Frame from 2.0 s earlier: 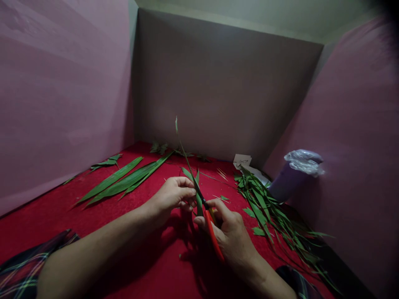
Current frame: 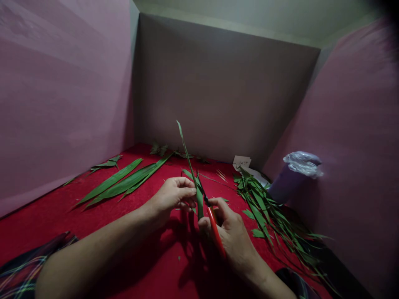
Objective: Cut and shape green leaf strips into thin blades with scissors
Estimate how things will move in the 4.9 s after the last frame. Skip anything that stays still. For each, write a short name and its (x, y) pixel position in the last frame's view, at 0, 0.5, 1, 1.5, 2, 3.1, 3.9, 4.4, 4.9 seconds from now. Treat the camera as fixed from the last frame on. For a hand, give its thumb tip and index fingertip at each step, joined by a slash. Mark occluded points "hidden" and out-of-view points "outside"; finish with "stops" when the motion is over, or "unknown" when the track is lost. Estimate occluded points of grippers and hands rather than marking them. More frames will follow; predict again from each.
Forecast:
left hand: (200, 192)/(194, 192) (201, 194)/(195, 193) (201, 195)/(196, 195) (200, 196)/(195, 194) (200, 197)/(196, 194) (199, 198)/(195, 194) stops

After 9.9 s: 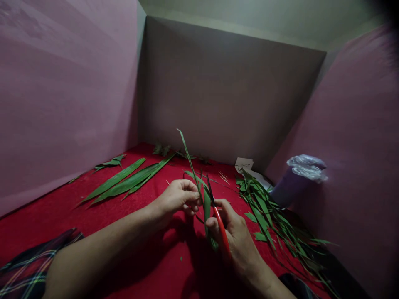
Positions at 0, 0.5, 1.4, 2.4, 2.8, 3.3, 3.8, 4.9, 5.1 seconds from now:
red and yellow handled scissors: (216, 213) (217, 211) (218, 210) (222, 209) (221, 209) (220, 210) (224, 209) (231, 208) (231, 209)
trimmed green leaf with long thin tip: (205, 199) (206, 197) (199, 192) (197, 194) (199, 194) (198, 191) (199, 191) (201, 185) (200, 186)
left hand: (203, 196)/(198, 197) (200, 192)/(196, 192) (196, 192)/(195, 190) (196, 190)/(195, 189) (197, 189)/(197, 188) (195, 182)/(194, 180) (196, 183)/(195, 182) (213, 201)/(210, 201) (211, 199)/(210, 199)
right hand: (204, 216)/(207, 211) (206, 215)/(209, 206) (208, 212)/(211, 204) (211, 208)/(214, 201) (212, 210)/(212, 202) (218, 202)/(211, 204) (212, 210)/(214, 200) (216, 212)/(226, 197) (218, 210)/(225, 198)

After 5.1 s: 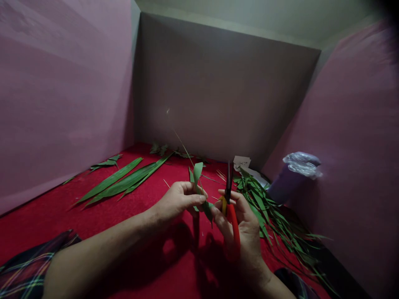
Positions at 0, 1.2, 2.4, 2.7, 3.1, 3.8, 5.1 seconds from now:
red and yellow handled scissors: (228, 207) (221, 209) (210, 213) (209, 213) (208, 214) stops
trimmed green leaf with long thin tip: (197, 184) (192, 183) (186, 179) (187, 179) (187, 180) stops
left hand: (207, 198)/(207, 198) (200, 192)/(198, 187) (193, 183)/(192, 178) (193, 184)/(192, 179) (193, 185)/(192, 180) (194, 186)/(192, 182) (194, 188)/(194, 183)
right hand: (215, 209)/(222, 196) (208, 209)/(213, 198) (201, 217)/(204, 209) (201, 216)/(203, 208) (200, 219)/(203, 209) (200, 219)/(202, 211) (199, 221)/(201, 212)

